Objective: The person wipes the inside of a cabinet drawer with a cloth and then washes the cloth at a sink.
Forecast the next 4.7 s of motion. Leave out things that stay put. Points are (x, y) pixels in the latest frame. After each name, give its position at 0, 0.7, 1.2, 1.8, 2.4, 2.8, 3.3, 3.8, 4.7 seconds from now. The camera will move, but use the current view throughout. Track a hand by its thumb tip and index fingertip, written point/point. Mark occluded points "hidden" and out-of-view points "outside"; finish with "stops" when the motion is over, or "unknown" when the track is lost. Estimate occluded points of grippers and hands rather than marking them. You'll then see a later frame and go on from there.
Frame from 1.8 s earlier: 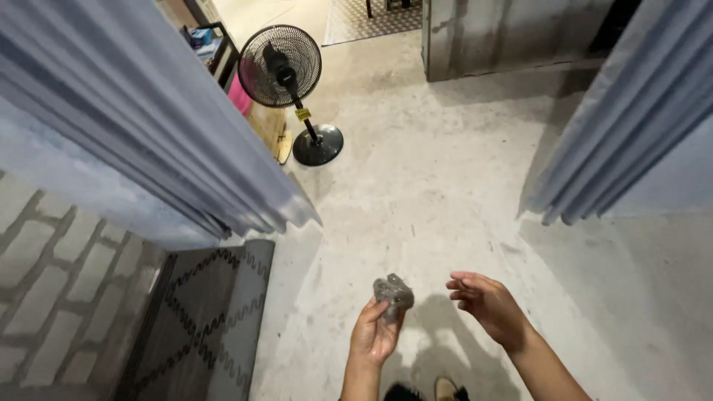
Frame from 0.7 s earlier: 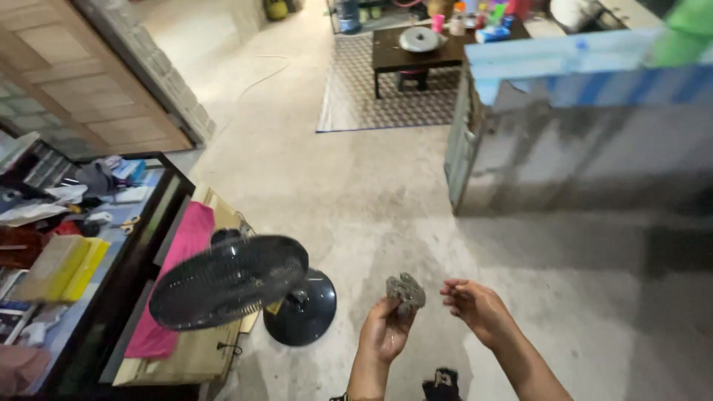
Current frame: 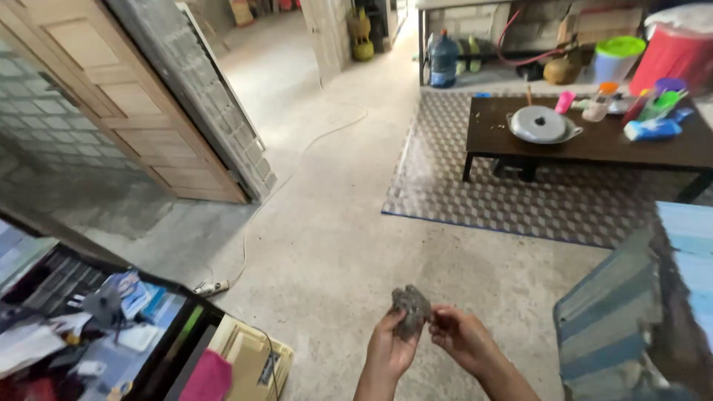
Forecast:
grey cleaning cloth: (411, 309) (348, 117) (315, 64) (332, 24) outside outside outside outside outside
left hand: (400, 308)/(407, 298) (342, 117)/(341, 114) (312, 64)/(313, 63) (329, 25)/(331, 25) outside outside outside outside outside
right hand: (442, 313)/(433, 314) (371, 119)/(366, 121) (346, 71)/(343, 73) (361, 22)/(359, 23) outside outside outside outside outside

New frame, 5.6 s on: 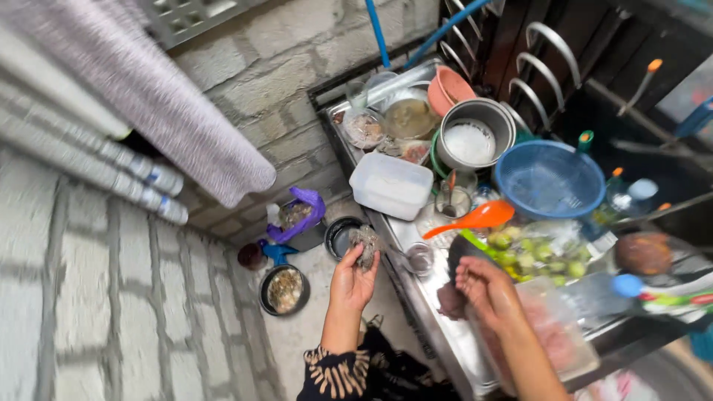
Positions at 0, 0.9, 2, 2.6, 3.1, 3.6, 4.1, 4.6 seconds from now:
grey cleaning cloth: (363, 244) (346, 146) (392, 143) (374, 118) (411, 124) (423, 142) (421, 139) (398, 135)
black tap handle: hidden outside outside outside outside outside (405, 7) (405, 7)
clear glass bowl: (408, 116) (366, 80) (397, 96) (422, 105) (411, 100) stops
left hand: (360, 248)/(357, 241) (344, 144)/(347, 140) (381, 118)/(386, 117) (373, 117)/(378, 116) (411, 125)/(411, 128) (422, 144)/(419, 144) (426, 125)/(420, 126) (402, 113)/(404, 117)
right hand: (472, 271)/(463, 269) (380, 85)/(392, 68) (413, 158)/(411, 160) (427, 136)/(426, 136) (431, 104)/(432, 103) outside (423, 147)/(429, 139) (404, 117)/(407, 118)

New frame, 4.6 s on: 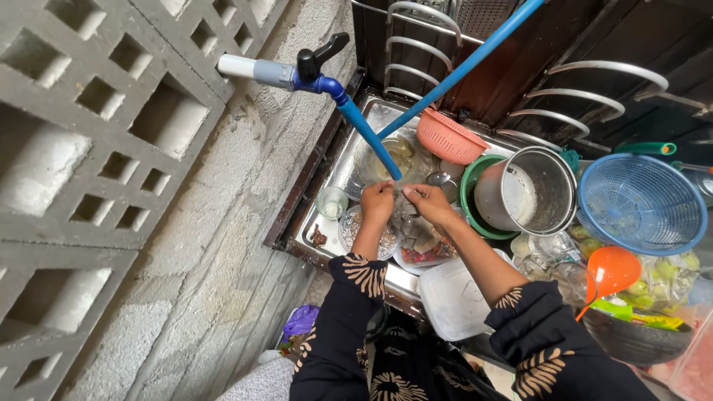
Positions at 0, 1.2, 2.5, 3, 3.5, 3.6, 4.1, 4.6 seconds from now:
grey cleaning cloth: (405, 214) (390, 205) (422, 203) (409, 207) (402, 208) (399, 205) (410, 202) (413, 204)
black tap handle: (322, 55) (327, 70) (327, 81) stops
left hand: (390, 183)/(391, 184) (359, 102)/(328, 67) (417, 195)/(406, 189) (398, 196)/(396, 193) (390, 203)/(392, 195) (389, 210)/(394, 203) (394, 207)/(397, 199) (404, 208)/(411, 196)
right hand: (403, 192)/(401, 186) (403, 188)/(395, 189) (430, 183)/(423, 196) (420, 187)/(419, 200) (405, 197)/(401, 191) (406, 193)/(406, 188) (422, 187)/(420, 180) (408, 209)/(407, 201)

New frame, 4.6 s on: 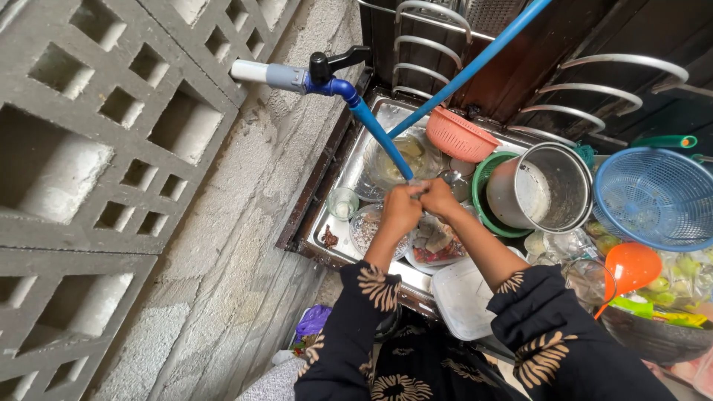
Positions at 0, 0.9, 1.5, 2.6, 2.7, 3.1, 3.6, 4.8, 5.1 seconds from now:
grey cleaning cloth: (419, 196) (424, 200) (434, 204) (435, 206) (428, 204) (420, 214) (427, 216) (422, 201) (427, 193)
left hand: (411, 200)/(417, 188) (404, 196)/(403, 190) (417, 210)/(408, 196) (443, 210)/(428, 190) (427, 208)/(417, 199) (395, 202)/(402, 207) (407, 196)/(408, 197) (426, 197)/(425, 184) (433, 193)/(427, 195)
right hand: (414, 201)/(413, 193) (440, 192)/(436, 183) (439, 184)/(419, 183) (432, 202)/(416, 199) (430, 198)/(415, 198) (435, 198)/(429, 201) (436, 193)/(421, 200) (423, 187)/(416, 185) (428, 183)/(420, 184)

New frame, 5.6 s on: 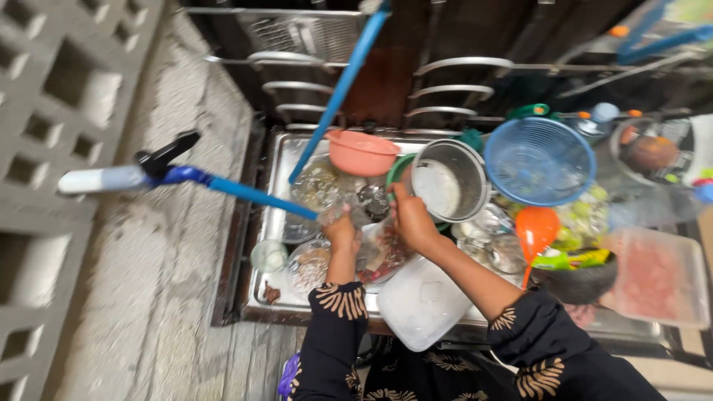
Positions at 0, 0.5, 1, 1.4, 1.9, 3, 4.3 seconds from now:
grey cleaning cloth: (338, 217) (347, 208) (364, 213) (372, 216) (376, 203) (407, 197) (351, 223)
plastic dish soap bottle with pale blue cap: (599, 125) (599, 125) (599, 125) (580, 132) (631, 121) (632, 204) (637, 139)
blue plastic colander: (539, 162) (539, 162) (539, 162) (539, 162) (516, 167) (580, 226) (580, 226)
left hand: (349, 207)/(336, 205) (343, 196)/(341, 191) (359, 199)/(354, 187) (371, 211)/(368, 198) (376, 198)/(365, 188) (396, 193)/(393, 180) (333, 206)/(340, 216)
right hand: (398, 209)/(392, 193) (446, 227)/(438, 221) (566, 174)/(572, 160) (520, 154)/(557, 130) (550, 138)/(575, 125) (545, 167)/(522, 133) (567, 149)/(631, 127)

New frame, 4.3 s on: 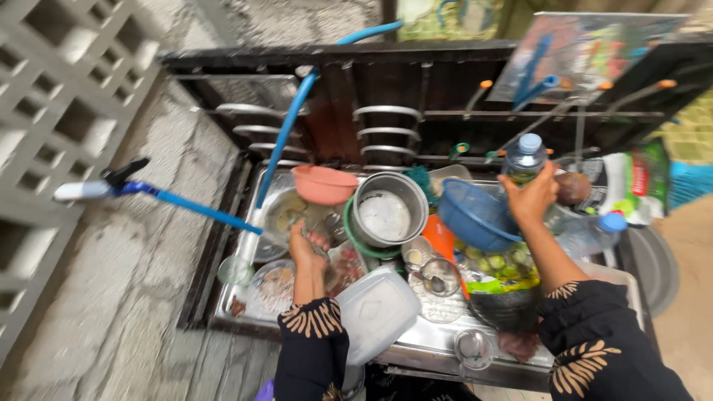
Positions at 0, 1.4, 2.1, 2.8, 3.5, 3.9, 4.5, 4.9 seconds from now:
grey cleaning cloth: (315, 236) (314, 256) (314, 253) (314, 249) (351, 248) (363, 245) (333, 256) (340, 250)
plastic dish soap bottle with pale blue cap: (525, 165) (506, 180) stops
left hand: (300, 221)/(307, 230) (283, 245)/(290, 245) (315, 227)/(311, 217) (305, 245)/(305, 235) (347, 287)/(344, 281) (321, 237)/(321, 240) (317, 238)/(327, 237) (306, 250)/(309, 253)
right hand: (500, 178)/(549, 158) (309, 235)/(308, 233) (323, 221)/(311, 220) (317, 232)/(306, 238) (350, 224)/(354, 220) (360, 229)/(360, 228) (340, 268)/(340, 253) (337, 238)/(337, 247)

